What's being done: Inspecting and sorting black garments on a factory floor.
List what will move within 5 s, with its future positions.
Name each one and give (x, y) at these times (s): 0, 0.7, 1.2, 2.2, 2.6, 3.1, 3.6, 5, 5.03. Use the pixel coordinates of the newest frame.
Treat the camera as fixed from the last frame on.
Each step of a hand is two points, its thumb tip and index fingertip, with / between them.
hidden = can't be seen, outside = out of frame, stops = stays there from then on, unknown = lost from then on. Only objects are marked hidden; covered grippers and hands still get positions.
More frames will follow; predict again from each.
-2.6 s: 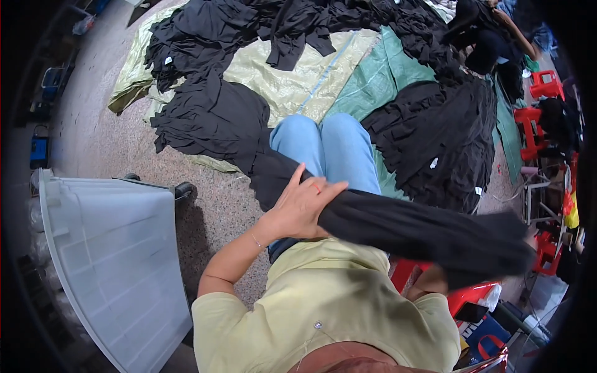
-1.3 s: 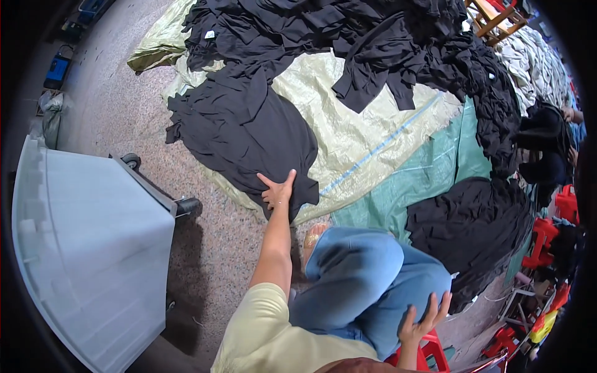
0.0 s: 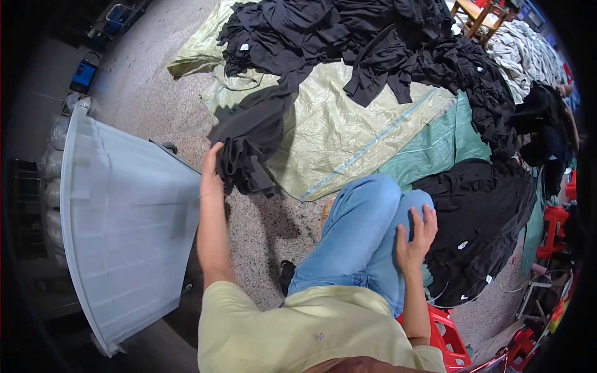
stack of black garments: (250, 140) (331, 244) stops
black buttoned garment: hidden (401, 242) (392, 241) (389, 348) (389, 253) (390, 250) (391, 248) (399, 240) (398, 240)
left hand: (223, 143)/(227, 139) (362, 265)/(368, 250) (359, 263)/(361, 254) (84, 192)/(76, 163) (343, 223)/(347, 204) (377, 234)/(378, 231) (374, 233)/(375, 229) (381, 240)/(379, 240) (380, 240)/(378, 241)
right hand: (404, 228)/(414, 209) (454, 272)/(461, 267) (412, 269)/(408, 254) unknown

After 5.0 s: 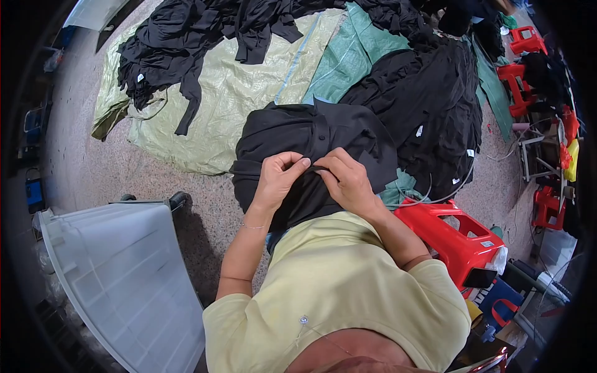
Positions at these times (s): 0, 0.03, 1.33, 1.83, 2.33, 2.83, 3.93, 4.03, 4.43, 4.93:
left hand: (308, 161)/(308, 162) (307, 161)/(308, 163) (305, 171)/(306, 172) (316, 154)/(312, 169) (319, 160)/(319, 168) (315, 155)/(311, 152) (322, 180)/(320, 179) (324, 184)/(323, 180) (321, 181)/(320, 180) (307, 161)/(312, 183)
right hand: (322, 170)/(321, 164) (320, 171)/(319, 164) (312, 170)/(313, 169) (310, 195)/(312, 188) (318, 190)/(324, 180) (334, 188)/(335, 179) (334, 183)/(332, 177) (334, 183)/(332, 177) (328, 175)/(328, 176) (320, 194)/(323, 190)

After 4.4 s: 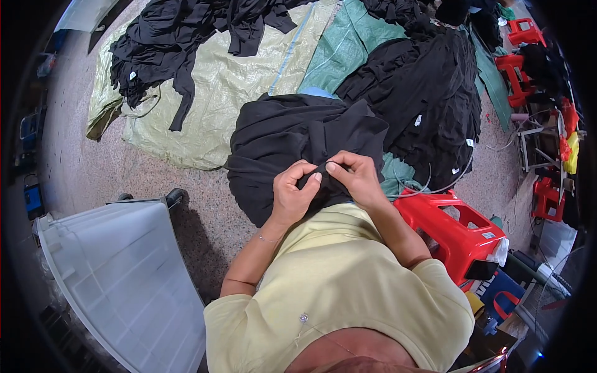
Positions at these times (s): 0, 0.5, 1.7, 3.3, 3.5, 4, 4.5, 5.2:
black buttoned garment: (319, 151) (318, 150) (323, 150) (321, 160) stops
left hand: (318, 174)/(317, 172) (303, 153)/(309, 175) (321, 166)/(320, 168) (325, 187)/(325, 180) (324, 186)/(326, 181) (322, 179)/(325, 176) (313, 168)/(316, 169) (320, 180)/(320, 183)
right hand: (326, 167)/(325, 168) (318, 187)/(321, 182) (334, 176)/(336, 170) (334, 184)/(333, 179) (335, 185)/(335, 179) (338, 178)/(338, 173) (334, 188)/(334, 183) (335, 186)/(329, 179)

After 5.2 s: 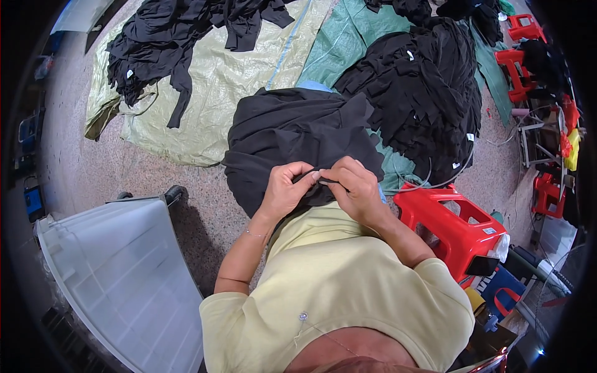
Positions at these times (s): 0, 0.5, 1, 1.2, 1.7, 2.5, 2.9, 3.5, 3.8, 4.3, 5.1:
black buttoned garment: (319, 155) (319, 155) (319, 155) (309, 153) (408, 234) hidden hidden hidden hidden hidden hidden
black buttoned garment: hidden hidden hidden hidden (294, 141) (310, 138) (307, 139) (338, 168) (323, 135) (335, 118) (312, 132)
left hand: (318, 175)/(318, 178) (322, 184)/(318, 177) (317, 177)/(317, 178) (314, 169)/(318, 172) (289, 244)/(303, 212) (288, 158)/(288, 157) (320, 183)/(315, 174) (206, 219)/(200, 210) (221, 157)/(204, 133) (328, 141)/(322, 130) (302, 123)/(303, 132)
right hand: (333, 181)/(328, 174) (333, 181)/(330, 174) (322, 169)/(322, 171) (321, 180)/(319, 164) (515, 147)/(515, 121) (377, 118)/(375, 107) (362, 158)/(372, 153) (521, 144)/(495, 123) (444, 76)/(429, 76) (421, 57)/(407, 63) (320, 161)/(328, 151)

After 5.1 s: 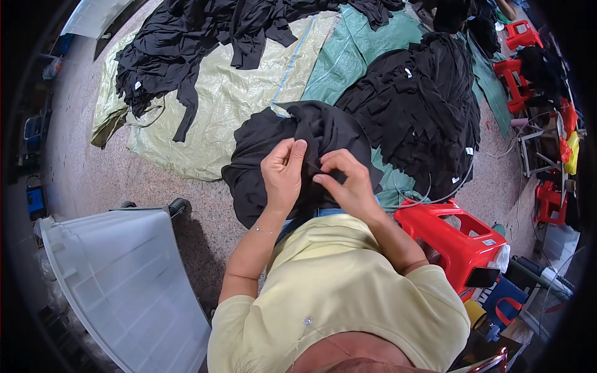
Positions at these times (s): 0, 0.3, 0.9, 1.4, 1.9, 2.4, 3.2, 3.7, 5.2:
black buttoned garment: (312, 149) (316, 144) (319, 154) (319, 156) (317, 158) (322, 161) (321, 160) (320, 161) (331, 161)
left hand: (302, 141)/(304, 149) (321, 156)/(315, 156) (316, 176)/(314, 180) (314, 184)/(315, 181) (309, 180)/(310, 181) (311, 169)/(307, 182) (314, 173)/(313, 176) (315, 182)/(314, 185) (321, 153)/(323, 159)
right hand: (319, 177)/(327, 168) (329, 182)/(330, 172) (328, 183)/(326, 175) (328, 183)/(327, 177) (319, 184)/(320, 183) (306, 206)/(303, 197) (330, 187)/(331, 178) (326, 191)/(326, 182) (323, 199)/(323, 190)

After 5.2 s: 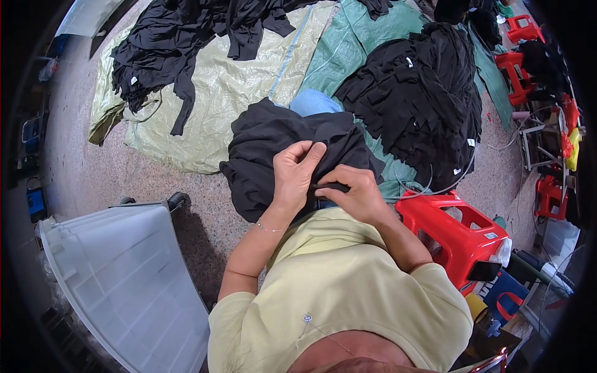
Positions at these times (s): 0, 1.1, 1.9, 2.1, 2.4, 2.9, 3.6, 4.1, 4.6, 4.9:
black buttoned garment: (331, 151) (324, 154) (322, 156) (322, 155) (320, 158) (325, 176) (125, 47) hidden hidden hidden
left hand: (320, 143)/(323, 150) (322, 175)/(320, 177) (319, 182)/(319, 182) (318, 182)/(317, 183) (315, 178)/(313, 178) (335, 210)/(313, 137) unknown
right hand: (324, 191)/(324, 182) (333, 182)/(329, 172) (329, 176)/(331, 174) (330, 175)/(332, 174) (330, 178)/(334, 177) (357, 219)/(357, 205) (230, 14)/outside (377, 141)/(378, 126) (385, 176)/(382, 164) (382, 154)/(386, 166)

